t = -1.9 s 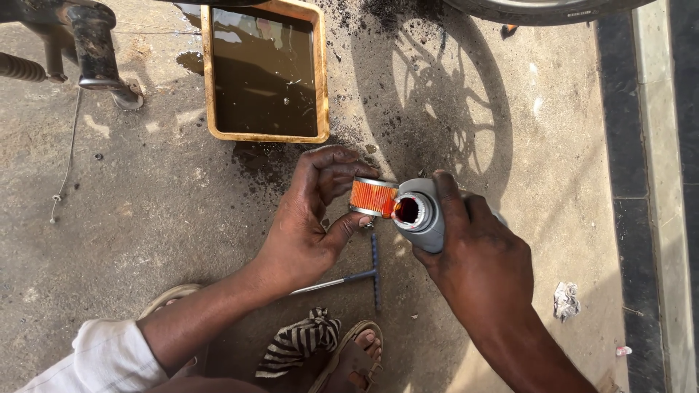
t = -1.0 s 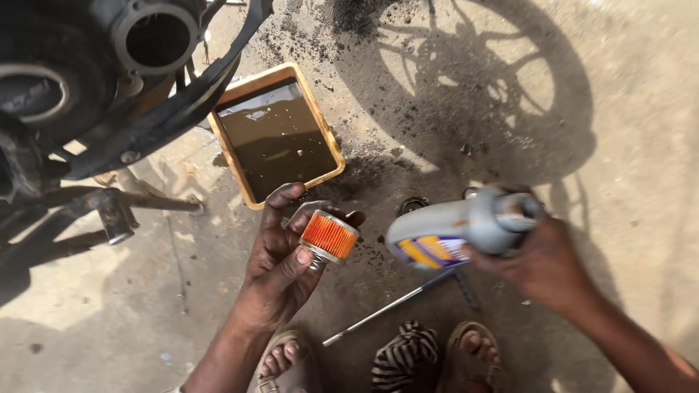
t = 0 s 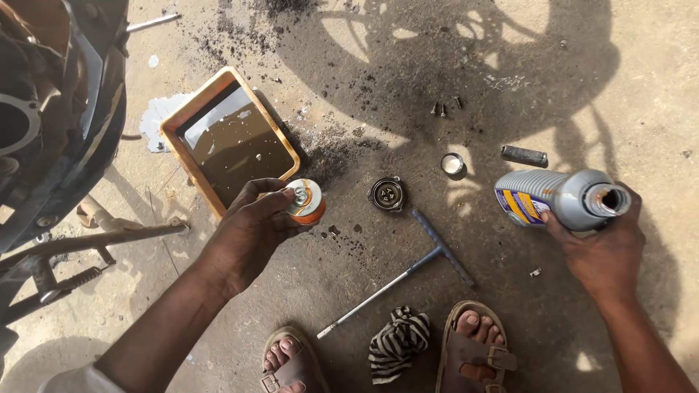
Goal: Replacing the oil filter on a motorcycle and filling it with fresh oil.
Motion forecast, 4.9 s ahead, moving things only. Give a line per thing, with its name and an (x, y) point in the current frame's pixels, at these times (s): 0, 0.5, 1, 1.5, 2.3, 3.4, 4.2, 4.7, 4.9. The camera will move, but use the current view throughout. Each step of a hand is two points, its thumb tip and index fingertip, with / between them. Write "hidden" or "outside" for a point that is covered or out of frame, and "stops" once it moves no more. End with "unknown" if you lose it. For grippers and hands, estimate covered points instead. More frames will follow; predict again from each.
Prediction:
orange pleated oil filter: (305, 202) (304, 213) (172, 206) (52, 226) (21, 149) (24, 124) (21, 126) (37, 115) (48, 126)
grey oil bottle with purple and yellow label: (557, 200) (555, 202) (524, 205) stops
left hand: (291, 191)/(286, 182) (289, 211)/(275, 188) (167, 229)/(142, 187) (62, 245)/(22, 244) (22, 216)/outside (78, 201)/outside (57, 192)/outside (26, 137)/(8, 151) (22, 146)/(10, 163)
right hand: (545, 217)/(607, 191) (553, 239)/(570, 202) (201, 259)/(192, 195) (79, 252)/(70, 217) (60, 164)/(58, 147) (33, 147)/(35, 110) (64, 128)/(69, 112) (74, 112)/(90, 107) (87, 119)/(98, 118)

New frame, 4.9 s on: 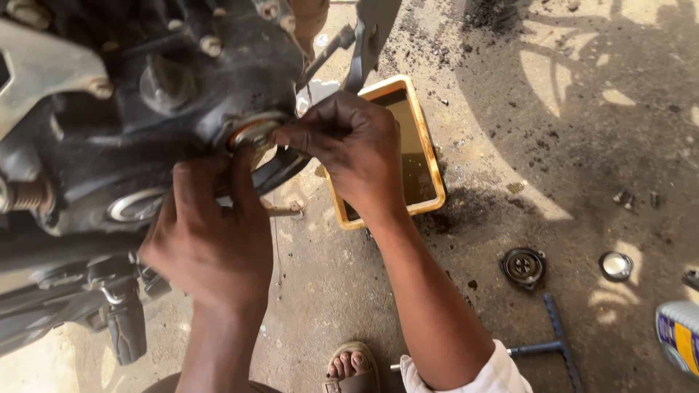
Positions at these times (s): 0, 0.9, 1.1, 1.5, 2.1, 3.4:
orange pleated oil filter: (256, 134) (261, 135) (263, 124) (271, 135) (272, 128) (272, 119)
left hand: (233, 152)/(220, 167) (246, 140)/(224, 166) (246, 131)/(224, 160) (244, 143)/(232, 170) (255, 136)/(243, 167) (238, 121)/(234, 147)
right hand: (286, 130)/(295, 131) (288, 131)/(296, 131) (293, 124)/(296, 123) (301, 134)/(298, 130) (296, 130)/(298, 128) (306, 113)/(304, 104)

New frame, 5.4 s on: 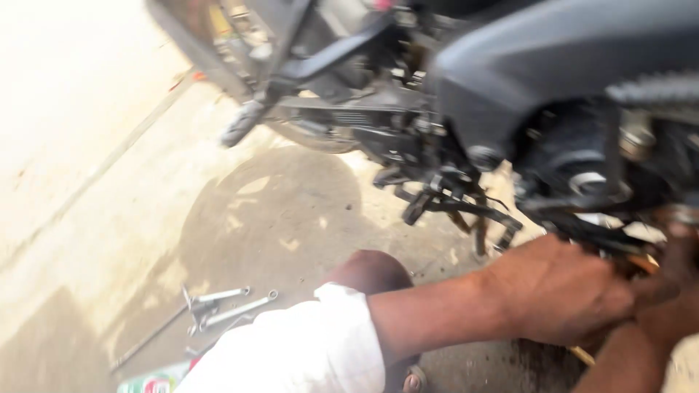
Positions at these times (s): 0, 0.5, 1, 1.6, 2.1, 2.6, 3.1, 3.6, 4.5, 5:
orange pleated oil filter: hidden hidden hidden (683, 177) outside outside outside outside outside outside
left hand: (608, 311)/(615, 288) (665, 261)/(659, 240) (546, 271)/(570, 223) (657, 185)/outside (698, 196)/outside (616, 183)/(679, 53) (574, 181)/(688, 85) (552, 169)/(611, 81) (534, 178)/(595, 104) (583, 164)/(686, 61)

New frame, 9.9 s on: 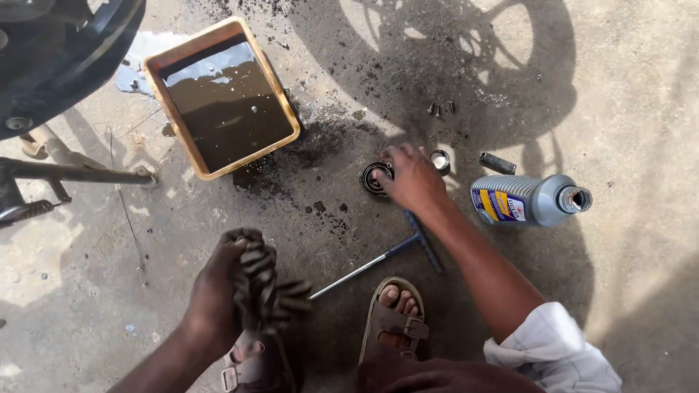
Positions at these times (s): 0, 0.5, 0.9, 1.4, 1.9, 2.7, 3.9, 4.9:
round black oil filter cover: (377, 178) (381, 179) (363, 201) (326, 276) (63, 246) hidden hidden hidden
black and white striped rag: (265, 286) (294, 273) (307, 258) (330, 312) (309, 287) (240, 269) (196, 269) (209, 274)
left hand: (239, 248)/(265, 253) (280, 250)/(292, 238) (286, 234)/(299, 234) (327, 278)/(338, 279) (309, 255)/(321, 257) (216, 222)/(242, 227) (159, 236)/(194, 229) (178, 239)/(199, 238)
right hand: (372, 177)/(385, 157) (377, 202)/(396, 162) (362, 226)/(387, 183) (355, 276)/(360, 228) (276, 140)/(295, 145) (217, 64)/(138, 43) outside outside/(50, 7)

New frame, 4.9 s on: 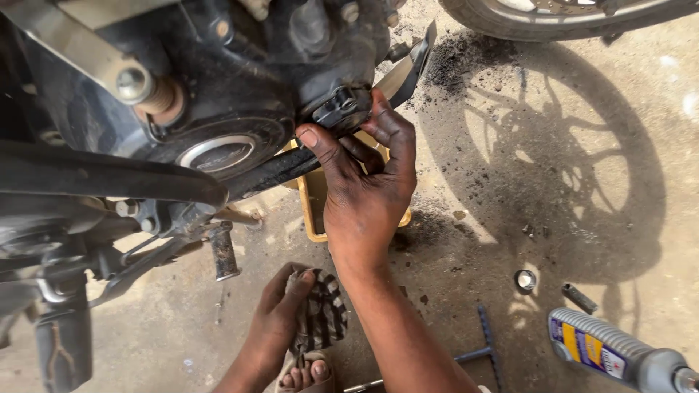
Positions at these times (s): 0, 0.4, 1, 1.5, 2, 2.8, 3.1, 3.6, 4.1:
round black oil filter cover: (340, 114) (336, 113) (331, 120) (332, 127) (333, 123) (328, 139) (325, 137) (342, 129) (333, 137)
black and white striped rag: (322, 311) (308, 235) (322, 217) (321, 211) (322, 208) (314, 205) (314, 207) hidden hidden
left hand: (306, 272)/(317, 275) (313, 253)/(300, 180) (322, 230)/(295, 148) (318, 220)/(300, 147) (318, 214)/(301, 143) (297, 206)/(296, 152) (301, 204)/(290, 152) (310, 211)/(302, 147) (307, 209)/(297, 147)
right hand: (308, 140)/(360, 102) (318, 146)/(369, 100) (332, 141)/(370, 98) (336, 142)/(373, 103) (342, 137)/(376, 99) (357, 140)/(378, 118) (362, 133)/(376, 114) (371, 133)/(381, 120) (377, 136)/(379, 122)

